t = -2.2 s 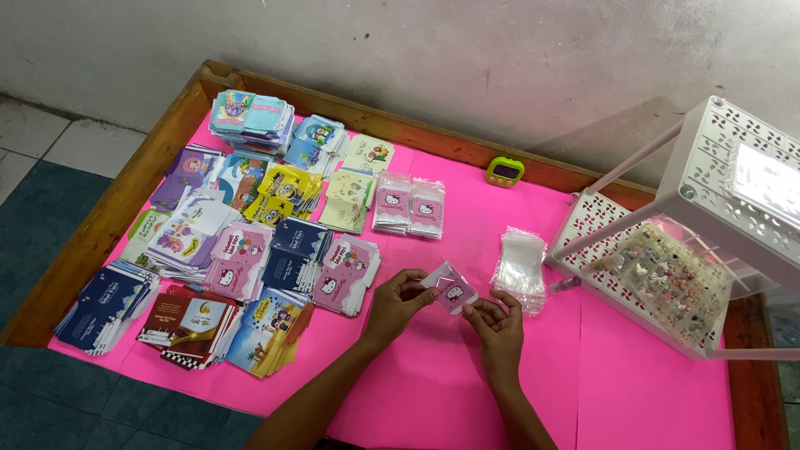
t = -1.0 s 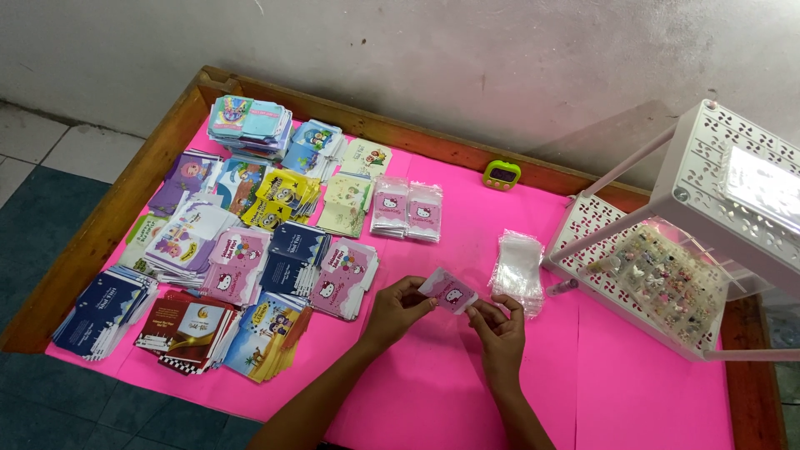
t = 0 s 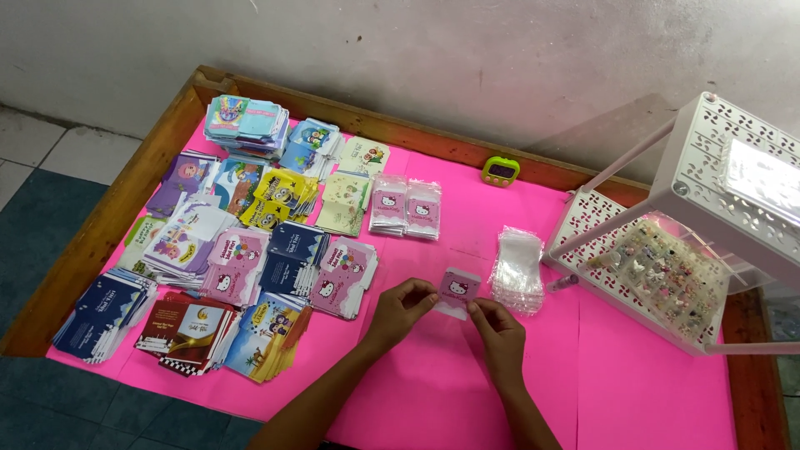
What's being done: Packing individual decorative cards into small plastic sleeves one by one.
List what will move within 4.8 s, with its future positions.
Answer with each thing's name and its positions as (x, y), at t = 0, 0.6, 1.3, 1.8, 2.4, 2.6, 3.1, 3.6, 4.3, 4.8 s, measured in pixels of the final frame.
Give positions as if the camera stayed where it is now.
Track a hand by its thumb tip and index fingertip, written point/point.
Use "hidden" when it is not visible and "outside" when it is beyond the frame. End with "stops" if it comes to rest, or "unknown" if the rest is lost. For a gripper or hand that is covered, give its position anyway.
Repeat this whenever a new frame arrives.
pink Hello Kitty card in clear sleeve: (458, 290) (455, 305) (456, 311) (459, 304) (457, 305) (455, 308) (454, 285) (446, 297) (460, 288) (465, 291)
left hand: (436, 299)/(435, 294) (435, 304)/(434, 303) (438, 303)/(439, 302) (445, 323)/(443, 299) (435, 298)/(438, 293) (435, 299)/(437, 296) (439, 307)/(435, 303) (430, 298)/(430, 294) (435, 301)/(433, 300) (445, 322)/(439, 319)
right hand: (471, 309)/(470, 303) (481, 307)/(495, 284) (473, 306)/(479, 292) (481, 303)/(488, 295) (476, 305)/(482, 295) (473, 306)/(477, 294) (467, 308)/(469, 298) (454, 318)/(455, 319) (462, 311)/(467, 315) (459, 317)/(457, 304)

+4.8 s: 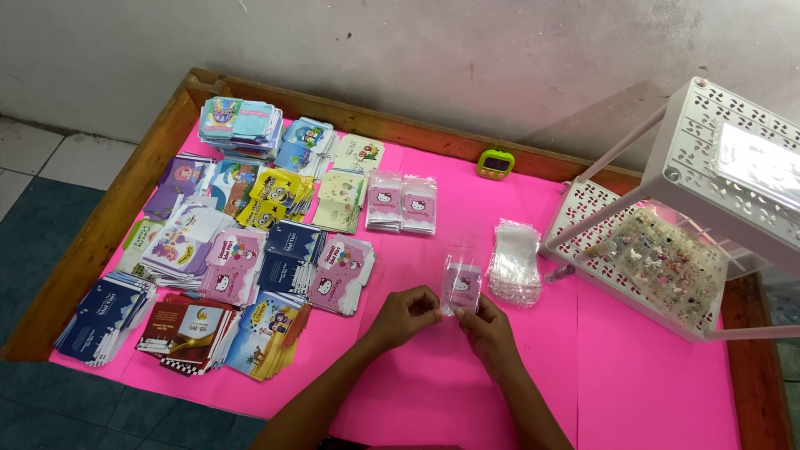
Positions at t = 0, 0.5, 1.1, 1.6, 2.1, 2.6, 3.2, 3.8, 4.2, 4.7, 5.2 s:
pink Hello Kitty card in clear sleeve: (461, 285) (471, 302) (474, 320) (458, 273) (448, 279) (449, 277) (418, 201) stops
left hand: (442, 316)/(437, 314) (443, 322)/(440, 323) (446, 333)/(442, 333) (440, 304)/(435, 302) (430, 289)/(431, 286) (424, 283)/(425, 272) (417, 281)/(419, 272) (425, 283)/(429, 276) (425, 283)/(429, 276) (383, 269)/(359, 247) (362, 264)/(355, 264)
right hand: (456, 311)/(454, 298) (447, 319)/(448, 314) (463, 307)/(466, 295) (465, 300)/(466, 297) (461, 303)/(457, 304) (457, 297)/(461, 295) (428, 222)/(433, 219) (412, 228)/(410, 217) (412, 231)/(410, 219) (432, 294)/(434, 279) (448, 311)/(448, 295)

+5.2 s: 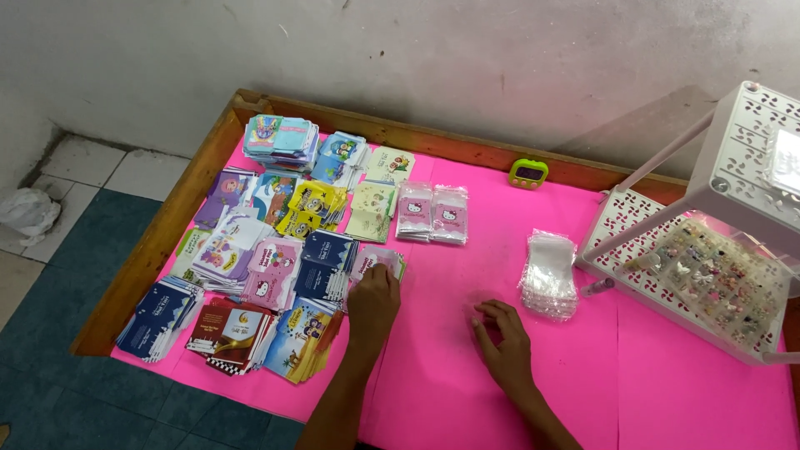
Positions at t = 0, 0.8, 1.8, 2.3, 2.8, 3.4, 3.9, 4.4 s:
unfolded Hello Kitty card with white back: (374, 278) (374, 279) (374, 277) (377, 276) (465, 332) (461, 322) (457, 306) (456, 306)
small purple glue tube: (598, 286) (598, 286) (598, 286) (598, 286) (598, 286) (550, 316) (563, 316) (552, 311)
left hand: (391, 273)/(385, 274) (390, 275)/(387, 277) (396, 273)/(382, 281) (390, 265)/(382, 266) (483, 317)/(481, 307) (472, 336)/(486, 324) (460, 317)/(471, 307) (459, 316)/(470, 307)
right hand: (476, 323)/(477, 307) (477, 324)/(477, 309) (475, 324)/(476, 310) (475, 325)/(475, 312) (589, 296)/(630, 305) (543, 311)/(558, 305) (575, 311)/(571, 306) (553, 311)/(553, 307)

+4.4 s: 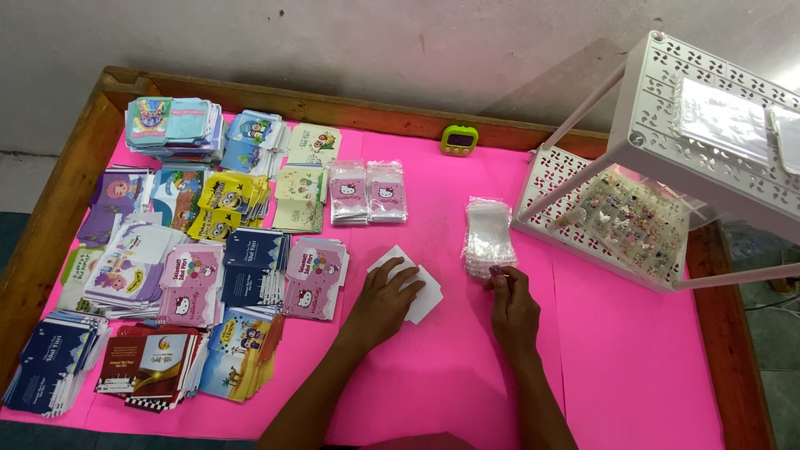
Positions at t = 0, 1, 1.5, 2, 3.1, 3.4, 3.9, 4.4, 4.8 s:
small purple glue tube: (499, 275) (497, 276) (489, 279) (447, 312) (448, 300) (426, 274) (425, 273) (428, 332) (445, 308)
right hand: (500, 277)/(499, 272) (501, 281)/(495, 275) (489, 284)/(490, 276) (430, 310)/(437, 301) (434, 295)/(442, 293) (413, 270)/(421, 267) (411, 270)/(421, 266) (413, 326)/(419, 321) (432, 303)/(441, 302)

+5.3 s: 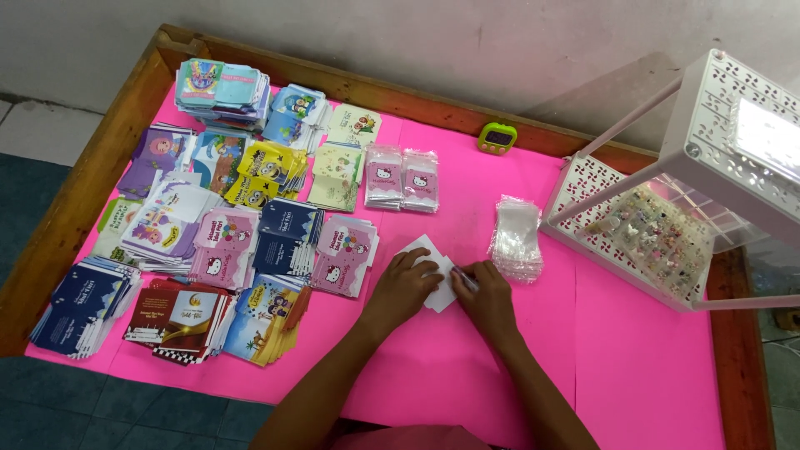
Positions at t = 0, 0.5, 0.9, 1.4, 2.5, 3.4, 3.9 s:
small purple glue tube: (466, 280) (460, 276) (462, 277) (460, 311) (462, 277) (443, 324) (448, 323)
left hand: (436, 284)/(439, 279) (437, 286)/(439, 265) (437, 285)/(440, 263) (433, 284)/(436, 277) stops
right hand: (453, 276)/(463, 274) (447, 271)/(455, 269) (447, 273)/(458, 271) (445, 306)/(453, 305) (448, 273)/(458, 270) (429, 320)/(437, 316) (433, 321)/(440, 312)

